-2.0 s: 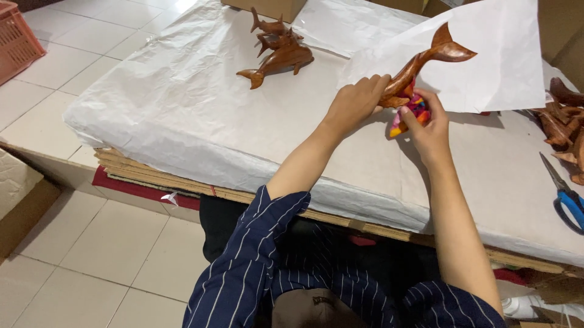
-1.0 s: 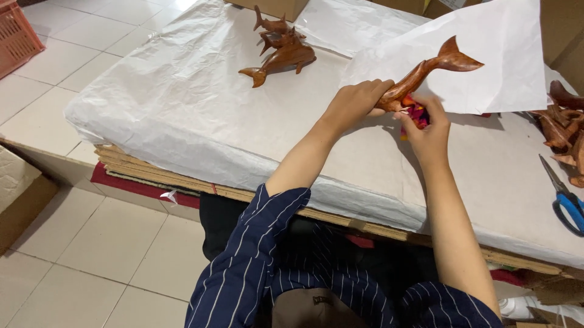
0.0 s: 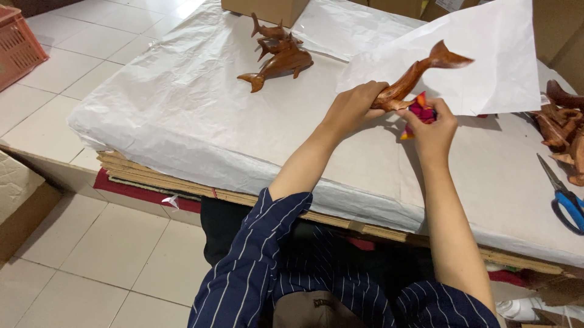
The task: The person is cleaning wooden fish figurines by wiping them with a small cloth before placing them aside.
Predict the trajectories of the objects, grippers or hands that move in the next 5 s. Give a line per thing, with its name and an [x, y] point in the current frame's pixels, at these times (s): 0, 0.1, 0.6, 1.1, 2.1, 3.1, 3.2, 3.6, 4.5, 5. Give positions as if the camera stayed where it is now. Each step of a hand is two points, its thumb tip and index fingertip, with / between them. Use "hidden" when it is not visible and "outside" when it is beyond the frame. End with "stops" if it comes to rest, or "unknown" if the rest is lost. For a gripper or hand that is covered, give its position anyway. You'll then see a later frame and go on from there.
wooden whale figurine: [407, 82] [397, 77] [389, 88] [392, 83] [410, 116] [414, 110] [415, 112] [420, 117] [403, 98] [403, 94]
small multicolored cloth: [421, 113] [431, 108] [373, 101] [388, 99] [435, 104] [439, 115] [440, 115] [467, 112] [432, 119] [449, 110]
left hand: [385, 113]/[388, 85] [382, 109]/[381, 83] [379, 116]/[374, 92] [383, 115]/[378, 93] [389, 134]/[401, 110] [394, 112]/[403, 106] [395, 112]/[405, 106] [393, 110]/[412, 111] [377, 90]/[386, 82] [375, 100]/[390, 77]
right hand: [398, 110]/[418, 104] [415, 101]/[430, 98] [376, 111]/[376, 103] [388, 106]/[387, 99] [438, 102]/[437, 96] [439, 106]/[441, 96] [441, 104]/[443, 97] [488, 106]/[489, 95] [435, 97]/[434, 112] [464, 92]/[456, 110]

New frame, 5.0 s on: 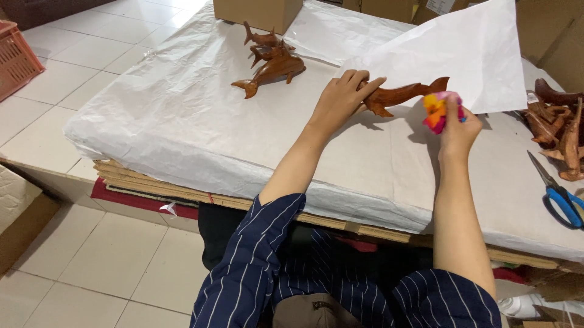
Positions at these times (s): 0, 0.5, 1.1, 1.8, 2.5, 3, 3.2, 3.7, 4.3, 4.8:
wooden whale figurine: [394, 96] [388, 89] [387, 102] [384, 84] [382, 94] [375, 80] [336, 52] [312, 85] [333, 92] [329, 92]
small multicolored cloth: [440, 110] [448, 106] [427, 116] [447, 108] [423, 114] [426, 119] [423, 118] [417, 119] [412, 121] [410, 122]
left hand: [367, 103]/[381, 80] [364, 78]/[360, 86] [367, 83]/[360, 93] [355, 69]/[355, 86] [359, 77]/[352, 87] [366, 84]/[351, 72] [336, 65]/[323, 57] [288, 54]/[309, 59] [348, 71]/[322, 75] [328, 76]/[327, 75]
right hand: [453, 93]/[446, 110] [470, 98]/[451, 103] [413, 106]/[419, 114] [468, 96]/[432, 105] [417, 106]/[414, 114] [430, 100]/[426, 120] [423, 106]/[423, 121] [415, 108]/[420, 125] [406, 116]/[407, 123] [401, 116]/[403, 124]

